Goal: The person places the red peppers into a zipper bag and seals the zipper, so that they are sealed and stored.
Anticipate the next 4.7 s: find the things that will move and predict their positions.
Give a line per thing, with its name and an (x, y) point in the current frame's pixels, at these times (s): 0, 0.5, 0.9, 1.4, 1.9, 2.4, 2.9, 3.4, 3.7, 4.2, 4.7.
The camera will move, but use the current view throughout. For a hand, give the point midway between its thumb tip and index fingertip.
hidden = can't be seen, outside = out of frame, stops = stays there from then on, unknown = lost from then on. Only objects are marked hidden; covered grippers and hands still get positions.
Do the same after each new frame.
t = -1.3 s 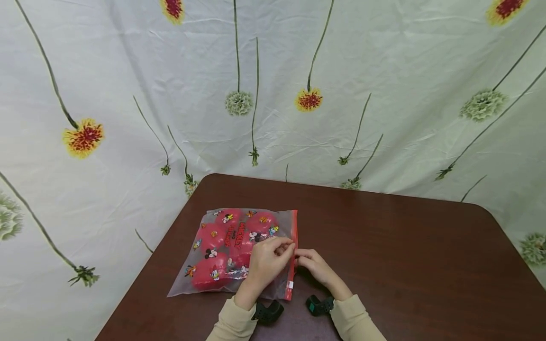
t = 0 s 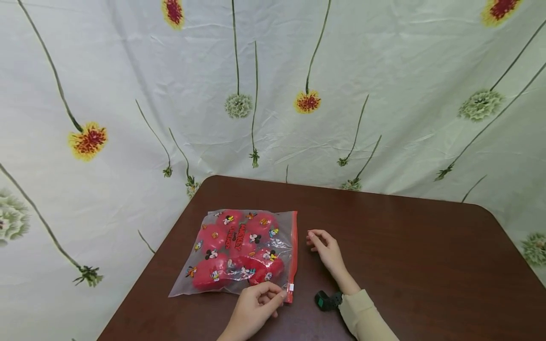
cartoon-print zipper bag of red peppers: (242, 252) (242, 252) (242, 252) (243, 249) (248, 234) (256, 221) (258, 222) stops
left hand: (275, 293) (280, 310) (279, 301) (271, 297) (251, 280) (232, 258) (233, 265) (247, 272) (251, 275) stops
right hand: (298, 232) (294, 222) (286, 215) (286, 216) (297, 219) (302, 226) (304, 229) (293, 242) (271, 263) (251, 272) (251, 271)

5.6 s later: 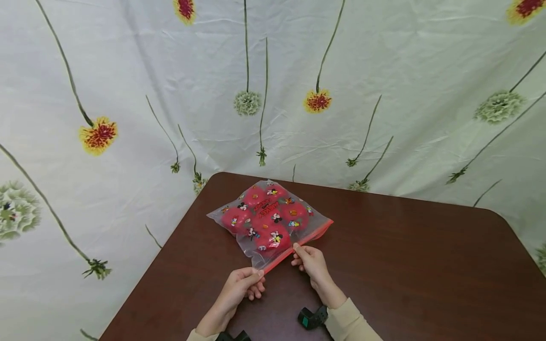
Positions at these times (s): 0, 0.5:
right hand: (283, 248) (303, 233)

